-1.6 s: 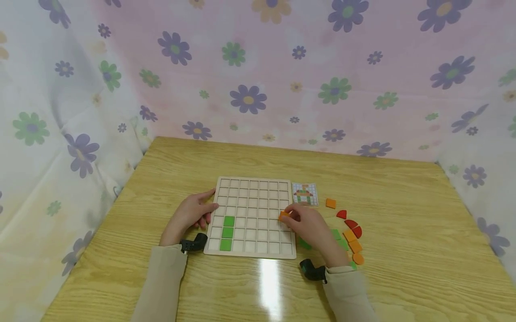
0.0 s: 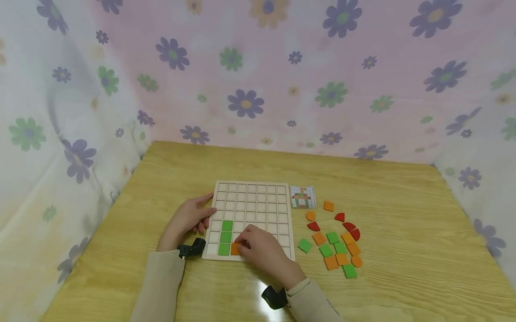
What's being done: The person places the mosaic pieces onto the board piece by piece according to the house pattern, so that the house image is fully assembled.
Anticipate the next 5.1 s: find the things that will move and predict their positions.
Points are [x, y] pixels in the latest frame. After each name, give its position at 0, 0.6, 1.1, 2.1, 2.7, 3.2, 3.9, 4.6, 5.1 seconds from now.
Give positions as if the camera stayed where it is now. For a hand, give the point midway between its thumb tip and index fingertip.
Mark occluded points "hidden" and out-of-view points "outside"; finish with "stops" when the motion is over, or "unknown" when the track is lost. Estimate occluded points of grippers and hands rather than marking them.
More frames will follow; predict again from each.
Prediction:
right hand: [240, 246] [240, 248] [238, 250] [272, 228] [301, 217] [327, 209] [336, 205] [336, 210] [337, 204]

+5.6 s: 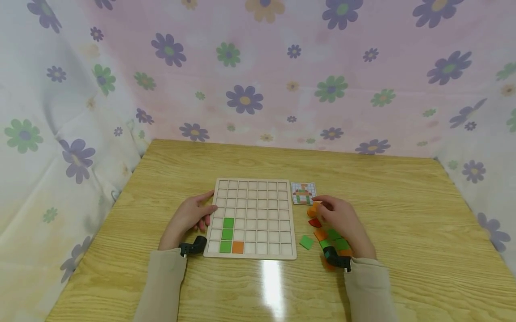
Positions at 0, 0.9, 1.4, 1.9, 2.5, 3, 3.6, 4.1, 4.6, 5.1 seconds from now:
orange square tile: [316, 207] [274, 226] [264, 233] [257, 237] [249, 242] [249, 245] stops
right hand: [319, 203] [276, 222] [265, 229] [257, 236] [250, 242] [250, 243] [252, 248] [254, 243] [272, 234] [295, 227]

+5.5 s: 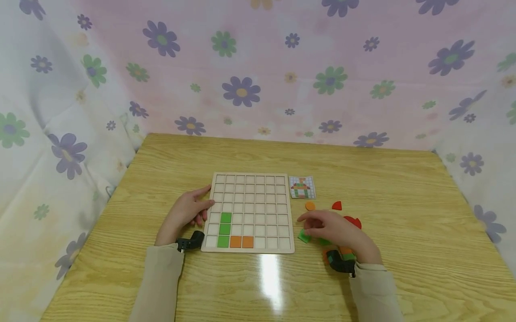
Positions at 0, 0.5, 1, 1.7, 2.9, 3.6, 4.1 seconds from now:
green square tile: [304, 236] [303, 234] [301, 235] [296, 220] [269, 232] [261, 238] [260, 240]
right hand: [305, 227] [306, 236] [305, 236] [298, 221] [271, 235] [264, 242] [263, 243]

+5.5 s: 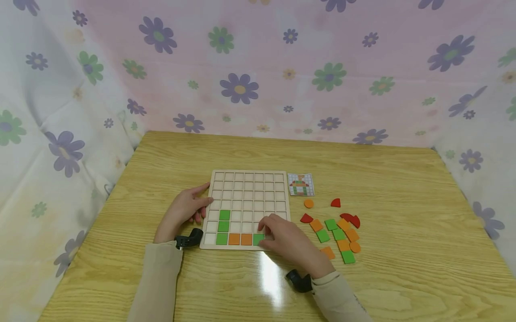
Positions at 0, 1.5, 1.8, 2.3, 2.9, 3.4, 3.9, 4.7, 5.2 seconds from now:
green square tile: [331, 224] hidden hidden [329, 223] [328, 222] [319, 212] [297, 214] [281, 214] [268, 219]
right hand: [264, 239] [319, 219] [326, 220] [332, 224] [331, 224] [320, 214] [300, 214] [282, 214] [272, 218]

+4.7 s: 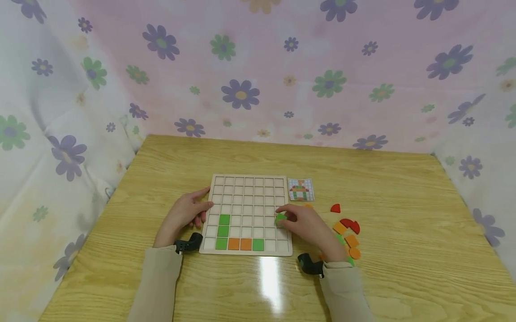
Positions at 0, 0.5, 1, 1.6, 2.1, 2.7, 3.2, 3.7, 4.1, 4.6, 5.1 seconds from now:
green square tile: [281, 218] [268, 223] [259, 232] stops
right hand: [282, 219] [272, 222] [264, 231] [263, 232] [263, 230] [271, 225] [280, 227] [296, 231] [306, 233] [323, 236] [326, 242]

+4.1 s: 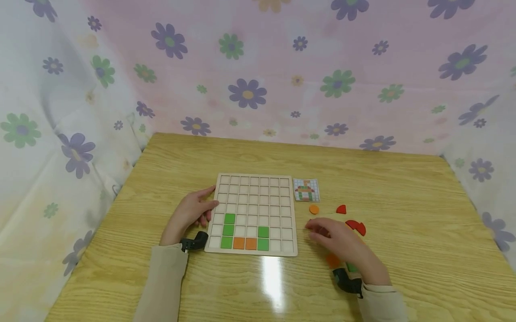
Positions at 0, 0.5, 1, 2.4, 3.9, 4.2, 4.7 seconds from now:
green square tile: [329, 243] [329, 243] [327, 241] [313, 230] [280, 217] [271, 216] [267, 217]
right hand: [312, 234] [328, 237] [332, 243] [318, 233] [283, 216] [273, 216] [268, 217]

